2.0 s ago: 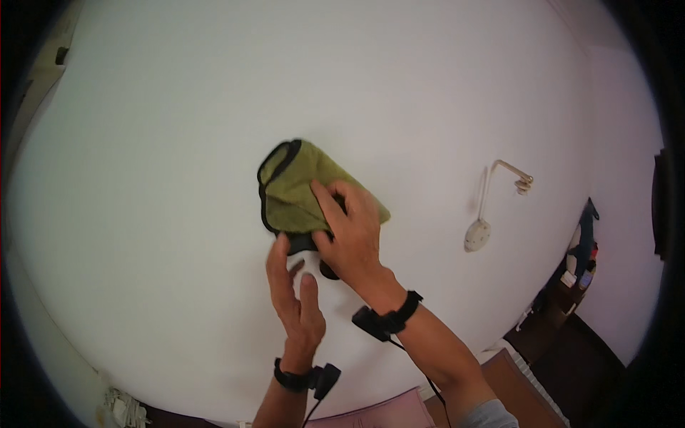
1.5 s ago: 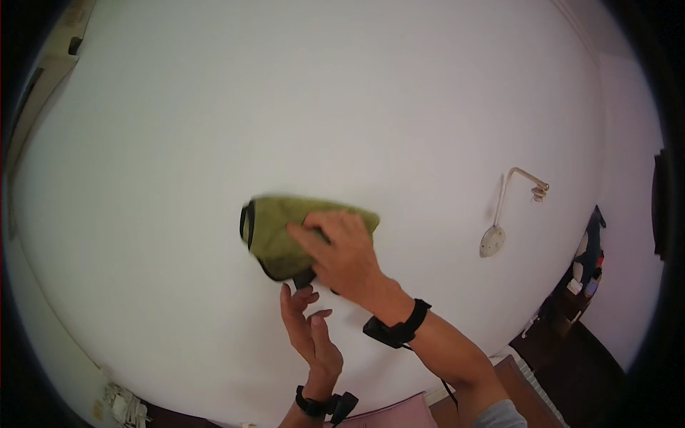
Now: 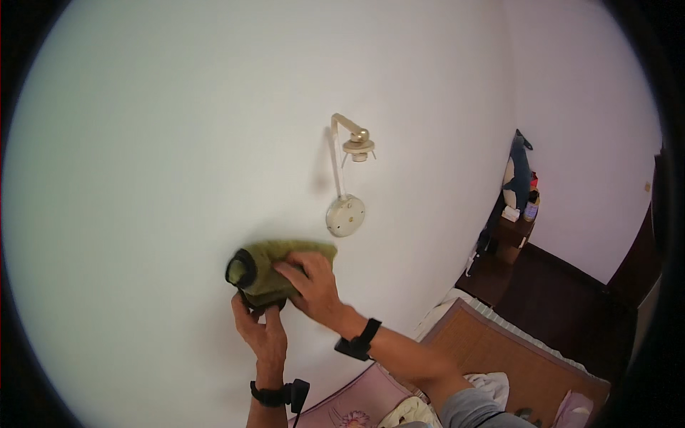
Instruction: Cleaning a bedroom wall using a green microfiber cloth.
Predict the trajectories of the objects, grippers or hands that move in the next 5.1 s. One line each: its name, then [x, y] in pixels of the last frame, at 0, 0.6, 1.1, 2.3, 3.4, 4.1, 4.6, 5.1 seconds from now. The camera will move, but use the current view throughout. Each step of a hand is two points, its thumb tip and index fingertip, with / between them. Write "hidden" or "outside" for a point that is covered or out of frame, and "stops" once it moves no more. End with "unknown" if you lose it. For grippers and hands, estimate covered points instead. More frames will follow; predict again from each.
green microfiber cloth with black trim: [268, 271] [288, 303] [307, 286] [299, 301] [359, 243] [366, 223] [364, 162] [366, 126]
left hand: [270, 303]/[256, 287] [281, 320]/[270, 308] [286, 311]/[278, 297] [294, 337]/[288, 320] [386, 270]/[369, 260] [395, 244]/[375, 238] [403, 203]/[374, 191] [401, 197]/[368, 178]
right hand: [295, 282]/[279, 261] [307, 313]/[303, 292] [321, 302]/[327, 279] [299, 315]/[311, 295] [366, 262]/[372, 236] [377, 237]/[380, 214] [376, 182]/[373, 154] [382, 144]/[379, 110]

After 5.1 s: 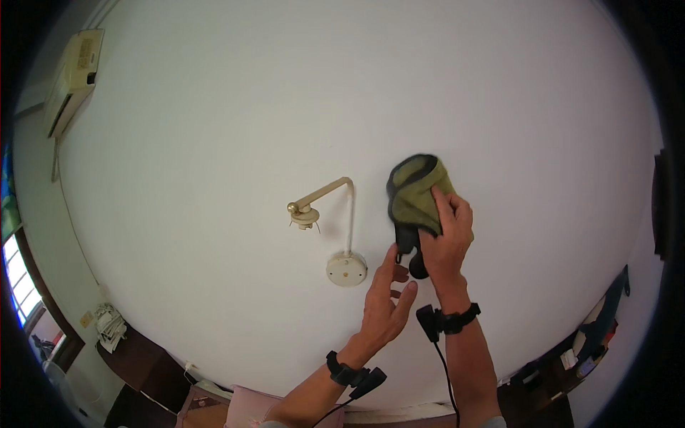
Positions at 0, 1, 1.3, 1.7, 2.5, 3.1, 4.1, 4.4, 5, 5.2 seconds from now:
green microfiber cloth with black trim: [417, 200] [412, 256] [437, 211] [420, 270] [468, 242] [488, 255] [475, 299] [460, 315] [449, 344] [450, 344]
left hand: [412, 285]/[393, 251] [422, 313]/[401, 284] [429, 304]/[405, 273] [427, 315]/[412, 294] [428, 312]/[413, 285] [436, 317]/[420, 282] [420, 314]/[438, 305] [423, 313]/[436, 311] unknown
right hand: [430, 225]/[435, 188] [429, 270]/[416, 248] [450, 236]/[449, 204] [434, 283]/[424, 266] [472, 265]/[479, 238] [494, 273]/[501, 250] [475, 309]/[487, 295] [477, 295]/[493, 285] [465, 323]/[481, 317] [455, 338]/[468, 336]

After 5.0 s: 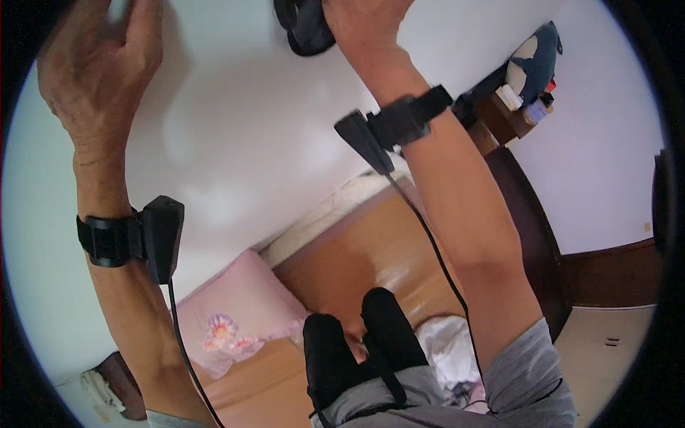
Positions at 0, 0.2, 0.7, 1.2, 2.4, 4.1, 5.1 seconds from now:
green microfiber cloth with black trim: [304, 21] [311, 32] [311, 149] [349, 63] outside [428, 45] [406, 20]
right hand: outside [318, 13]/outside [313, 159]/[317, 141] [356, 93]/[372, 66] [403, 19]/outside [424, 66]/[432, 50] [409, 63]/[427, 37]

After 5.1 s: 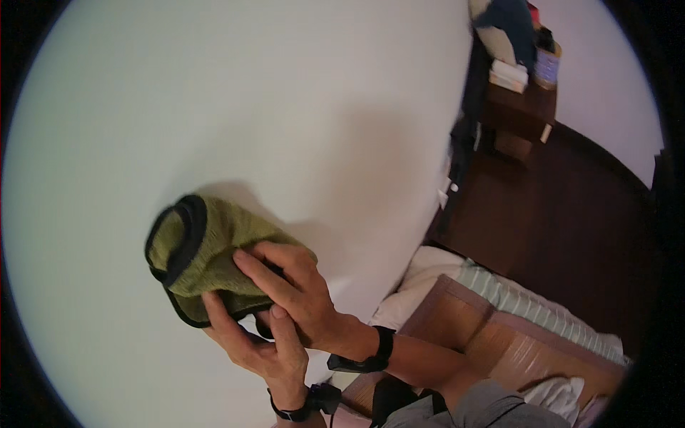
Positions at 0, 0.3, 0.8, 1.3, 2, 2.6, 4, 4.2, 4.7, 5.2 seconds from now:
green microfiber cloth with black trim: [212, 251] [352, 273] [327, 284] [299, 291] [323, 294] [362, 294] [304, 327] [277, 336] [288, 337] [358, 326]
left hand: [278, 307]/[216, 285] [367, 301]/[342, 281] [345, 313]/[317, 302] [328, 330]/[296, 315] [346, 325]/[324, 311] [370, 322]/[356, 310] [321, 353]/[302, 344] [304, 358]/[282, 350] [310, 360]/[284, 354] [360, 339]/[351, 334]
right hand: [264, 302]/[250, 253] [354, 289]/[362, 264] [341, 302]/[342, 277] [322, 322]/[317, 295] [344, 324]/[347, 294] [369, 315]/[374, 287] [323, 342]/[325, 322] [303, 353]/[304, 331] [305, 355]/[309, 333] [353, 335]/[360, 320]

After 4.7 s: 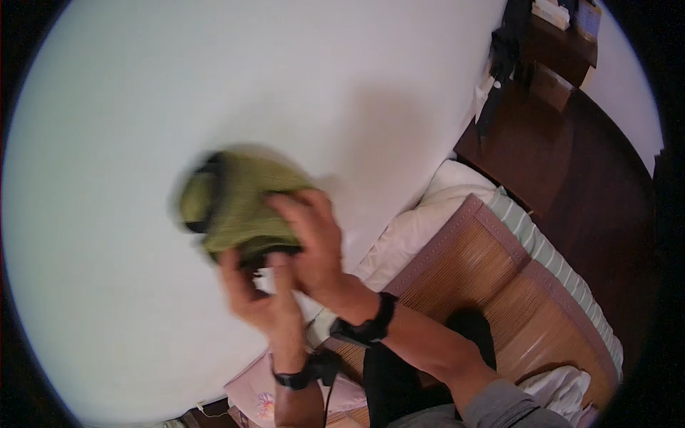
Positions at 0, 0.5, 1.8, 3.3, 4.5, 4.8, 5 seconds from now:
green microfiber cloth with black trim: [242, 205] [354, 240] [288, 244] [217, 270] [143, 276] [281, 276] [274, 280]
left hand: [271, 259]/[232, 241] [355, 258]/[343, 251] [294, 270]/[278, 259] [242, 294]/[218, 283] [170, 317]/[148, 305] [292, 300]/[273, 289] [286, 303]/[274, 294]
right hand: [263, 245]/[276, 200] [346, 251]/[359, 231] [301, 271]/[307, 239] [244, 286]/[232, 265] [174, 292]/[170, 269] [295, 279]/[293, 266] [281, 289]/[281, 271]

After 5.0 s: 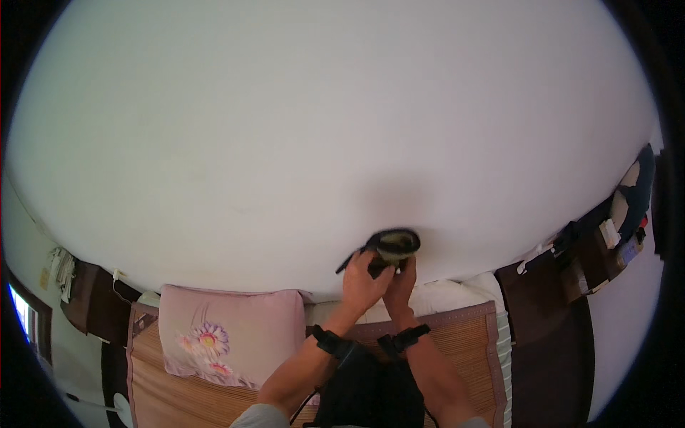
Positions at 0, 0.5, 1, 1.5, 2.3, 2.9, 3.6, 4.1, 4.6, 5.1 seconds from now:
green microfiber cloth with black trim: [390, 247] [375, 270] [362, 240] [360, 273] [326, 266] [362, 281] [351, 255] [337, 236] [303, 128] [285, 140]
left hand: [390, 268]/[378, 256] [382, 286]/[374, 275] [364, 276]/[350, 254] [361, 292]/[351, 278] [325, 285]/[316, 270] [364, 292]/[360, 282] [358, 275]/[347, 261] [346, 259]/[331, 238] [322, 194]/[291, 150] [315, 204]/[283, 158]
right hand: [385, 257]/[394, 246] [375, 279]/[390, 268] [359, 259]/[374, 251] [361, 277]/[368, 268] [332, 289]/[344, 271] [363, 288]/[375, 279] [360, 272]/[367, 262] [354, 255]/[359, 240] [321, 174]/[335, 133] [320, 175]/[318, 141]

